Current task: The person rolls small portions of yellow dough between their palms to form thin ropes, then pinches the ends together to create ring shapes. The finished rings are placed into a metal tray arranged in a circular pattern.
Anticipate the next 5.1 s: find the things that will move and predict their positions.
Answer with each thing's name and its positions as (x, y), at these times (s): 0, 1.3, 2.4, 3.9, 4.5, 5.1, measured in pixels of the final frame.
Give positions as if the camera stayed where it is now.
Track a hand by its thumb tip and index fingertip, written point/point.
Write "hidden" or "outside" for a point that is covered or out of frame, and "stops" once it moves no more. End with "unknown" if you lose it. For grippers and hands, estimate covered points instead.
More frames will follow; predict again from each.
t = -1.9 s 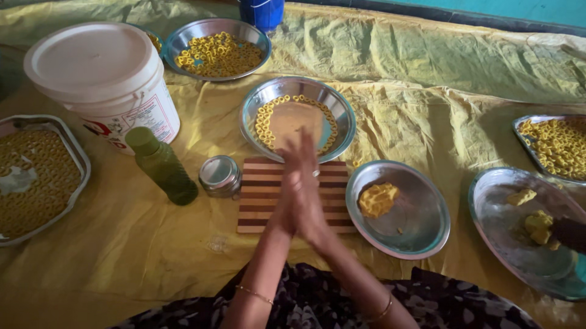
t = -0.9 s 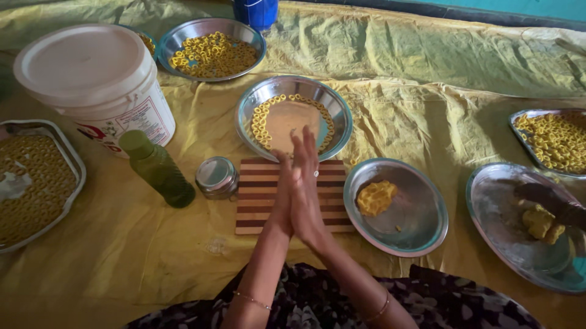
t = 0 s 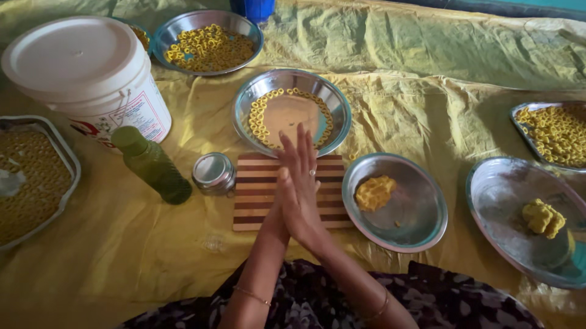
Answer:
small yellow dough piece (rope/ring): hidden (329, 184) (321, 185) hidden (306, 192) (289, 198)
left hand: (286, 157)/(307, 136) (285, 154)/(340, 143) (281, 162)/(332, 146) (289, 158)/(326, 141) (276, 160)/(322, 140) (259, 168)/(299, 144)
right hand: (287, 167)/(293, 135) (356, 131)/(360, 113) (343, 136)/(367, 113) (297, 157)/(321, 129) (331, 141)/(352, 119) (299, 155)/(323, 127)

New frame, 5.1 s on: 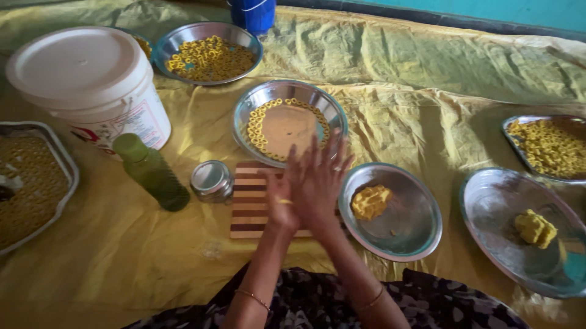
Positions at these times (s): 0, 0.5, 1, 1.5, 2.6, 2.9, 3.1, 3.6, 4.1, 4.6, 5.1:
small yellow dough piece (rope/ring): (286, 202) (274, 183) (311, 160) (323, 159) (317, 162) (317, 166) (318, 167) (323, 166) (320, 164) (316, 165) (312, 161)
left hand: (257, 172)/(296, 148) (229, 158)/(258, 120) (289, 152)/(313, 156) (310, 167)/(319, 170) (312, 165)/(312, 161) (315, 166)/(312, 157) (316, 168)/(305, 149) (321, 168)/(316, 164) (310, 159)/(316, 163) (313, 161)/(310, 160) (310, 163)/(312, 158)
right hand: (295, 159)/(319, 133) (302, 170)/(295, 159) (323, 159)/(322, 151) (335, 151)/(334, 142) (325, 167)/(328, 161) (323, 167)/(328, 163) (325, 166)/(327, 161) (330, 165)/(330, 159) (329, 161)/(324, 163) (323, 168)/(324, 164) (340, 158)/(337, 151)

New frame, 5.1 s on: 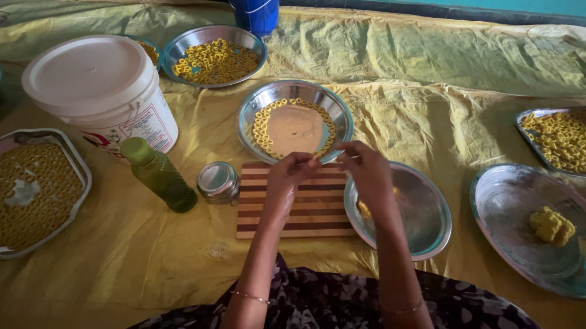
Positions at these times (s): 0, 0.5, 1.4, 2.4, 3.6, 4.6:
small yellow dough piece (rope/ring): (315, 161) (320, 160) (319, 161) (318, 163) (309, 160) (284, 177)
left hand: (313, 163)/(315, 158) (313, 161)/(319, 155) (312, 162)/(313, 155) (315, 161)/(314, 154) (303, 155)/(299, 151) (263, 152)/(299, 135)
right hand: (343, 157)/(340, 150) (366, 160)/(367, 149) (324, 159)/(325, 153) (324, 160)/(325, 153) (312, 164)/(316, 155) (296, 179)/(296, 170)

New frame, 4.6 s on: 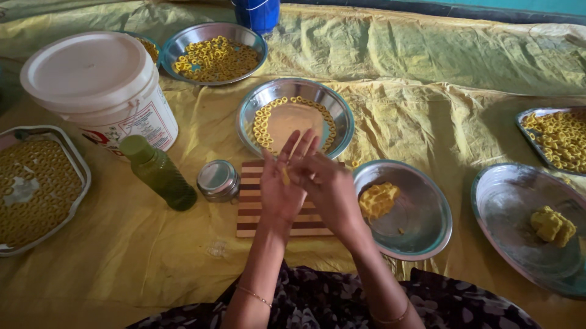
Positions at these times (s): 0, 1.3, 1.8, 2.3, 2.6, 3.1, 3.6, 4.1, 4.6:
small yellow dough piece (rope/ring): (285, 176) hidden hidden hidden hidden hidden (305, 211) hidden hidden
left hand: (264, 151)/(300, 135) (282, 175)/(303, 157) (285, 178)/(330, 163) (320, 185)/(329, 157) (327, 191)/(322, 155) (298, 170)/(345, 161) (283, 171)/(324, 149) (283, 174)/(318, 154) (287, 169)/(313, 143)
right hand: (297, 178)/(296, 169) (271, 181)/(280, 145) (325, 152)/(348, 130) (302, 168)/(311, 152) (287, 170)/(299, 147) (341, 144)/(351, 124) (311, 156)/(333, 129) (285, 168)/(303, 131) (291, 165)/(302, 132)

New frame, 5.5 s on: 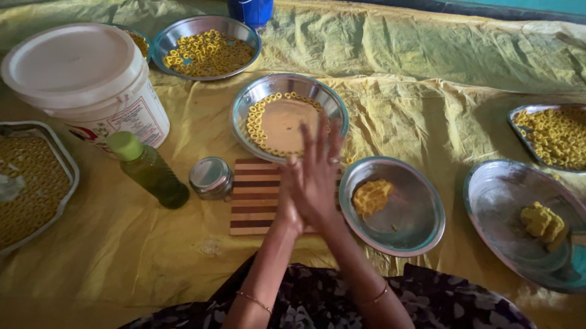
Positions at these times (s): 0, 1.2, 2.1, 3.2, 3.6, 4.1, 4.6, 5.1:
small yellow dough piece (rope/ring): hidden (313, 206) (316, 207) (322, 197) (324, 194) (305, 187) (284, 180) (279, 167)
left hand: (280, 161)/(312, 140) (284, 167)/(333, 158) (282, 164)/(332, 148) (249, 177)/(282, 141) (281, 164)/(329, 148) (267, 170)/(303, 146) (233, 158)/(274, 119) (253, 142)/(279, 122)
right hand: (283, 162)/(305, 123) (319, 146)/(334, 115) (336, 139)/(355, 114) (268, 168)/(287, 141) (323, 149)/(335, 116) (280, 164)/(305, 144) (311, 158)/(311, 142) (296, 171)/(296, 163)

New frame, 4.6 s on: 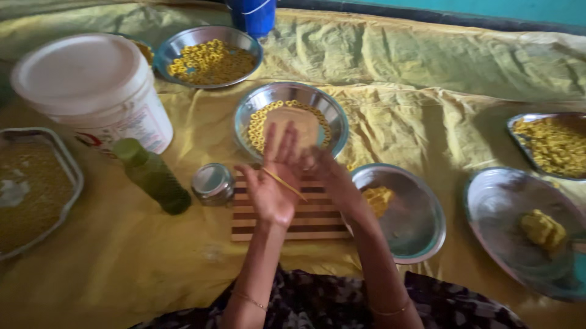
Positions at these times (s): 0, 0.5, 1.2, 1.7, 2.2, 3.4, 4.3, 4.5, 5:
small yellow dough piece (rope/ring): (284, 184) (279, 172) (321, 172) (318, 165) (315, 166) (310, 168) (296, 161) (292, 166) (299, 166)
left hand: (234, 162)/(275, 124) (254, 146)/(280, 127) (311, 180)/(319, 180) (303, 173)/(305, 164) (311, 171)/(308, 166) (319, 167)/(312, 159) (280, 157)/(297, 149) (286, 159)/(296, 164) (290, 163)/(302, 150)
right hand: (311, 162)/(311, 147) (296, 175)/(296, 167) (332, 157)/(331, 149) (334, 164)/(333, 156) (320, 170)/(327, 159) (344, 164)/(346, 156) (382, 166)/(379, 155) (378, 166)/(376, 154) (312, 170)/(310, 160)

